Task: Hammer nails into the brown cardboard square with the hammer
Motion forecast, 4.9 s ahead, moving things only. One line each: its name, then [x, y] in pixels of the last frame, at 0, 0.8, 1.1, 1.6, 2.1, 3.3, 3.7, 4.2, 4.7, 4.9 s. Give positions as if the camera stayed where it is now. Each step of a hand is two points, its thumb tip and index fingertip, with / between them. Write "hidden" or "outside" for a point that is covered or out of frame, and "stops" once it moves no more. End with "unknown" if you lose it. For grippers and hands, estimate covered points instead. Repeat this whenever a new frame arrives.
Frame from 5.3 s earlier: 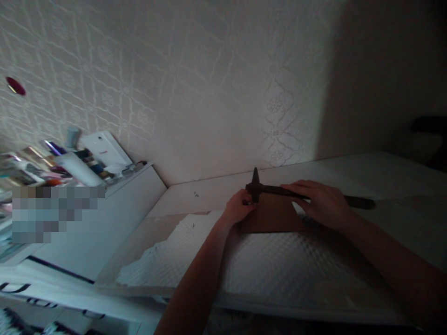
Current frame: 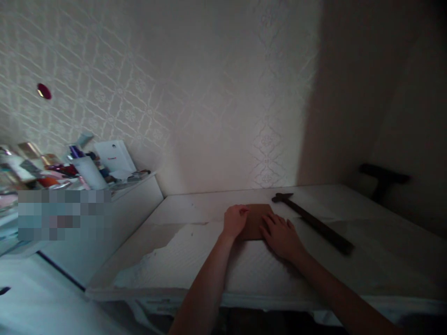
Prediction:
dark hammer: [309, 219] [309, 219] [309, 219] [310, 217] [294, 209] [291, 211] stops
left hand: [248, 210]/[250, 209] [249, 214]/[250, 213] [249, 215]/[251, 215] [248, 218]/[252, 216] [247, 221]/[248, 212] stops
right hand: [262, 227]/[263, 217] [262, 227]/[263, 217] [262, 227]/[263, 217] [297, 211]/[303, 210] [284, 210]/[279, 203] [282, 214]/[272, 206] stops

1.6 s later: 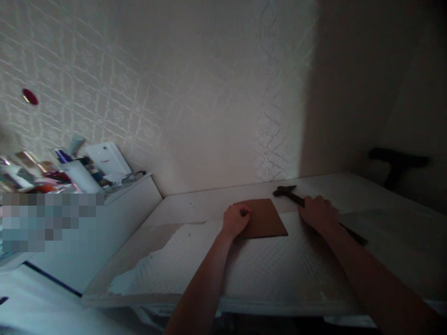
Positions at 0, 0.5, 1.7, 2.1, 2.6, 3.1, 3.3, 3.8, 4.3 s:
dark hammer: [314, 210] [294, 203] [290, 206] stops
right hand: [301, 203]/[307, 202] [286, 204]/[281, 196] [284, 208]/[273, 200] [284, 208]/[273, 200] [282, 207]/[275, 200] [281, 207]/[274, 200] [281, 207]/[275, 200] [282, 205]/[277, 198] [281, 207]/[273, 199]

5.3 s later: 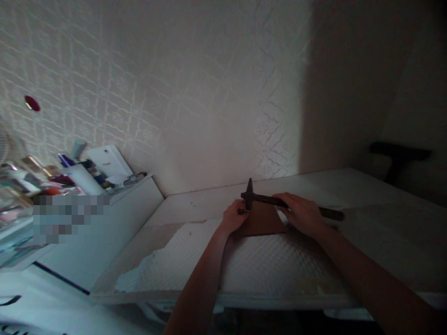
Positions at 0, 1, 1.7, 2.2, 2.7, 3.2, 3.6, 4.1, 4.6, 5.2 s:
dark hammer: [291, 205] [290, 205] [290, 205] [291, 204] [290, 204] [289, 205] [307, 204] [316, 211] stops
left hand: [247, 216]/[247, 205] [246, 214]/[246, 204] [247, 215]/[246, 205] [246, 214]/[246, 205] [246, 214]/[246, 205] [245, 214]/[246, 205] [246, 214]/[247, 205] [245, 208]/[246, 205] [220, 198]/[222, 196] [193, 203]/[192, 203]
right hand: [280, 206]/[273, 198] [280, 206]/[272, 199] [280, 206]/[273, 198] [280, 206]/[272, 199] [281, 206]/[272, 198] [281, 207]/[272, 198] [292, 201]/[289, 196] [288, 202]/[289, 193] [264, 219]/[260, 207] [264, 219]/[260, 208]

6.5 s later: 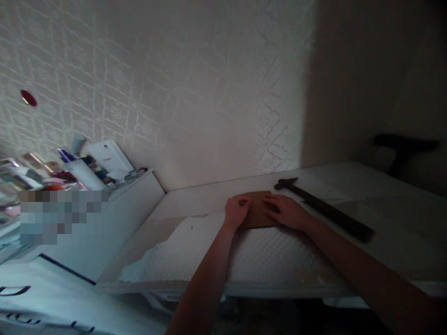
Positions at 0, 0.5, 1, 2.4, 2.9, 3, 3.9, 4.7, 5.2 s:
dark hammer: [318, 204] [318, 204] [322, 203] [294, 196] stops
right hand: [265, 212]/[262, 201] [267, 207]/[265, 199] [305, 195]/[303, 193] [283, 198]/[271, 190] stops

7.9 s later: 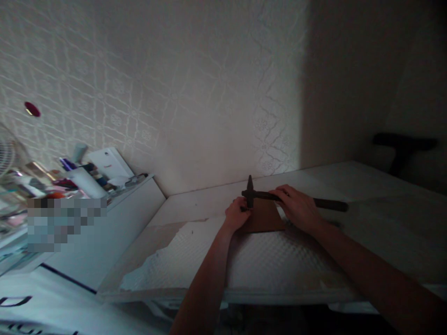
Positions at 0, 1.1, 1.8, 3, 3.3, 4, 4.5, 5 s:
dark hammer: [293, 199] [317, 202] [324, 205] stops
small metal nail: hidden hidden hidden [202, 203] [249, 191] [251, 204] stops
left hand: [249, 213]/[248, 202] [247, 213]/[249, 203] [242, 201]/[244, 201] [202, 202]/[203, 202] [249, 193]/[248, 189] [252, 206]/[250, 200] stops
right hand: [281, 200]/[270, 193] [299, 194]/[295, 189] [268, 211]/[266, 201] stops

